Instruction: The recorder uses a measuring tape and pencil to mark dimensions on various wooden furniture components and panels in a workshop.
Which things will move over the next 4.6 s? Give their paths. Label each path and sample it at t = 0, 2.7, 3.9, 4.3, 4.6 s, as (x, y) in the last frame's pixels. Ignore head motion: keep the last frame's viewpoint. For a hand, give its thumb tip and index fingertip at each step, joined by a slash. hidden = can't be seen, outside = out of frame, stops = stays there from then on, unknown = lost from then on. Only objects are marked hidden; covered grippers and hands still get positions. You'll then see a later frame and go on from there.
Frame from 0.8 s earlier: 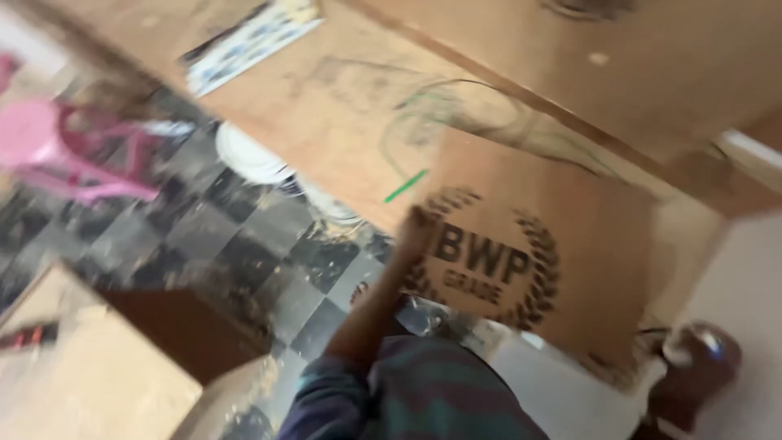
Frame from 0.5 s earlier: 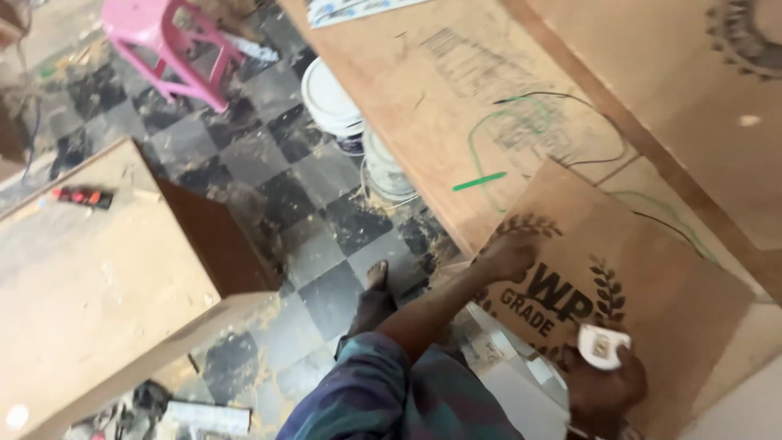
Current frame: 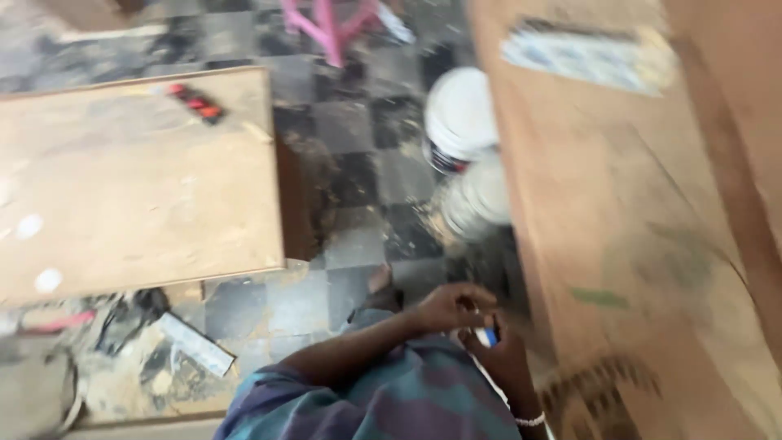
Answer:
blue and white measuring tape: (487, 332) outside outside outside outside
right hand: (469, 329)/(485, 308) outside outside outside outside

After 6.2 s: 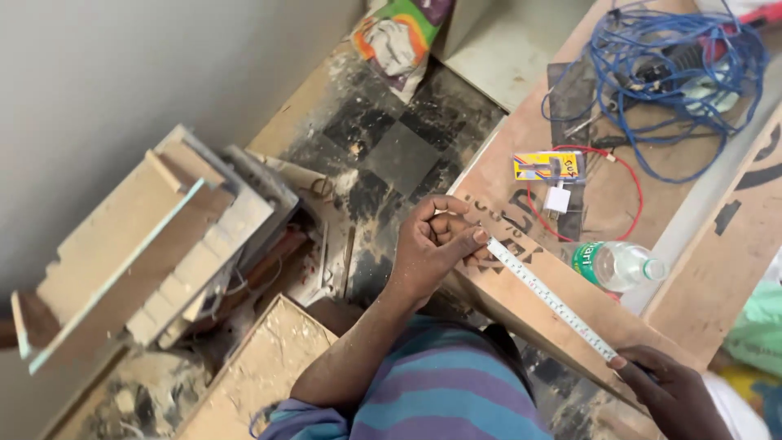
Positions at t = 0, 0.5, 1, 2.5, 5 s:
blue and white measuring tape: (638, 374) (581, 373) (549, 327) (413, 147) (530, 58)
left hand: (480, 232)/(468, 212) (480, 197)/(476, 179) (487, 273)/(480, 263) (433, 122)/(436, 138) (542, 63)/(535, 71)
right hand: (615, 362)/(617, 363) (559, 358)/(558, 379) (571, 306)/(545, 301) (487, 217)/(511, 213) (428, 152)/(454, 167)

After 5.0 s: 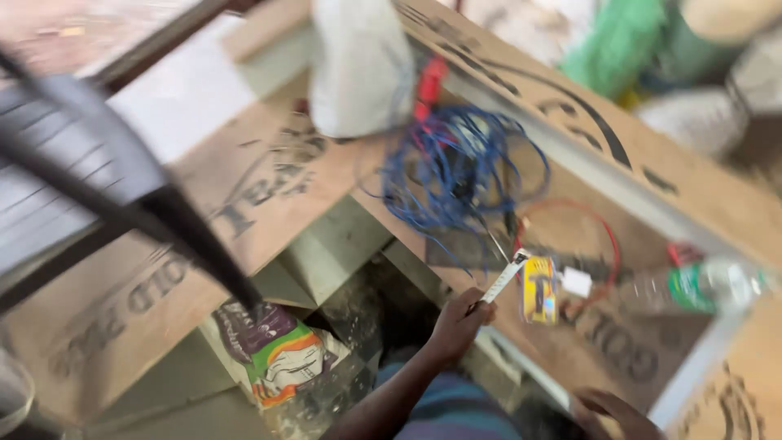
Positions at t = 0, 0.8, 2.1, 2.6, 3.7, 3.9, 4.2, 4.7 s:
blue and white measuring tape: (473, 313) (491, 392) outside outside outside outside outside outside
left hand: (485, 305)/(487, 310) (497, 385)/(502, 387) outside outside (614, 439)/(619, 438) (615, 438)/(619, 435) (617, 438)/(618, 432) (618, 437)/(616, 428)
right hand: (555, 437)/(565, 401) (481, 385)/(497, 384) outside outside (550, 432)/(546, 425) (555, 423)/(552, 418) (558, 412)/(555, 409) (558, 408)/(553, 403)

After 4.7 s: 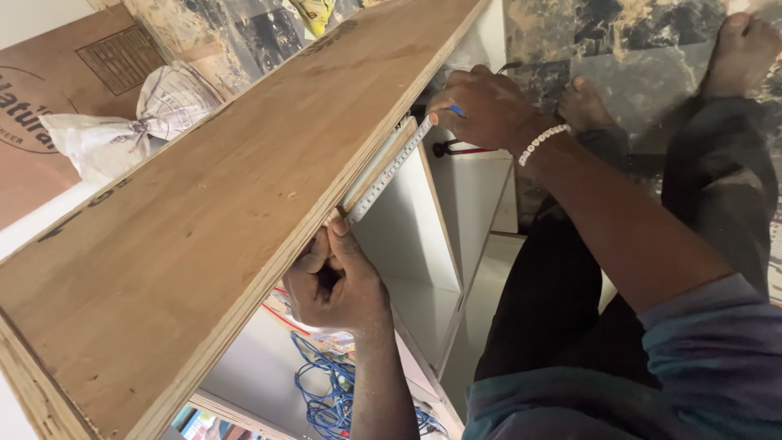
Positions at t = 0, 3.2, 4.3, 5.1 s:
blue and white measuring tape: (455, 111) (546, 369) (607, 436) (595, 416)
left hand: (336, 221)/(330, 237) (532, 353)/(540, 335) outside/(590, 417) (577, 384)/(571, 366)
right hand: (435, 119)/(439, 114) (413, 390)/(407, 381) (414, 419)/(416, 403) outside/(402, 427)

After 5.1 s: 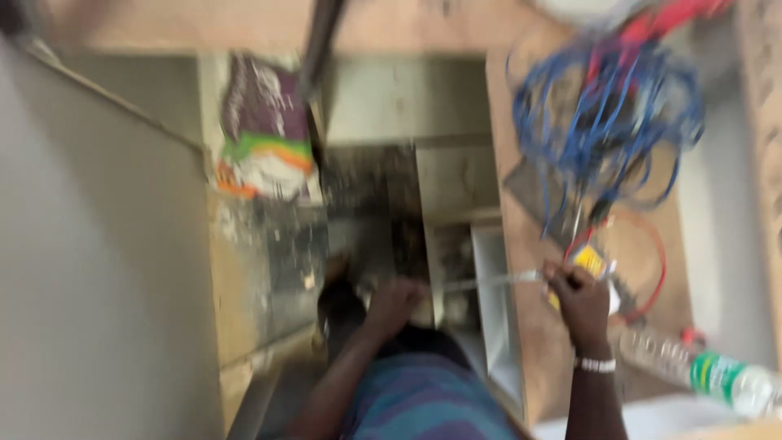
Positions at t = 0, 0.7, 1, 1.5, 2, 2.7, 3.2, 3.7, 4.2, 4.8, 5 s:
blue and white measuring tape: (413, 293) (424, 237) (430, 232) (451, 227) (453, 229) (459, 230) (459, 229) (459, 229) (467, 229) stops
left hand: (421, 296)/(422, 290) (437, 237)/(434, 236) (446, 235)/(442, 234) (464, 238)/(471, 231) (470, 233)/(473, 231) stops
right hand: (548, 274)/(549, 267) (515, 227)/(517, 225) (511, 226)/(513, 226) (504, 227)/(516, 232) (507, 224)/(514, 235) (534, 233)/(537, 237) (536, 232)/(537, 236) (532, 230)/(538, 235) (557, 240)/(551, 245) (555, 240)/(551, 244) (572, 248)/(571, 252)

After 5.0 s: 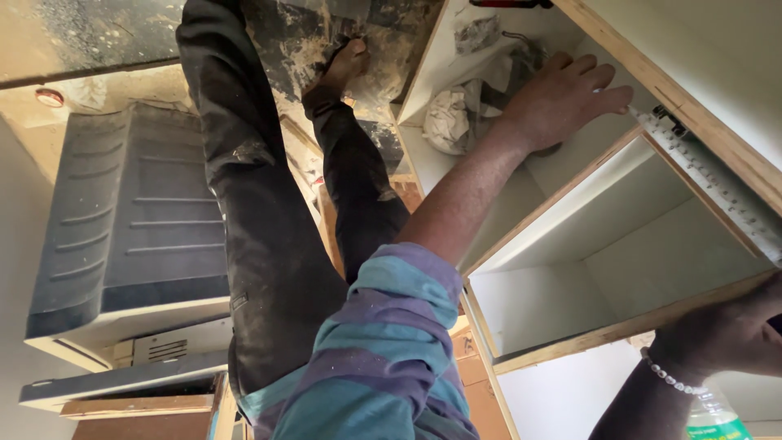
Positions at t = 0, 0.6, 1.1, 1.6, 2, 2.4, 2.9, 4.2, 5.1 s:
blue and white measuring tape: (599, 94) (604, 94) (598, 107) (584, 128) (575, 111) (579, 144) (630, 184) (623, 128) (595, 92)
left hand: (608, 109)/(621, 97) (613, 102)/(618, 98) (593, 111)/(624, 108) (565, 122)/(575, 107) (551, 110)/(563, 97) (574, 146)/(560, 130) (631, 192)/(628, 183) (637, 143)/(649, 128) (590, 99)/(595, 91)
right hand: (760, 284)/(741, 272) outside (742, 247)/(765, 261) (772, 267)/outside (776, 271)/outside (774, 267)/outside (763, 272)/outside (779, 276)/(766, 288) outside

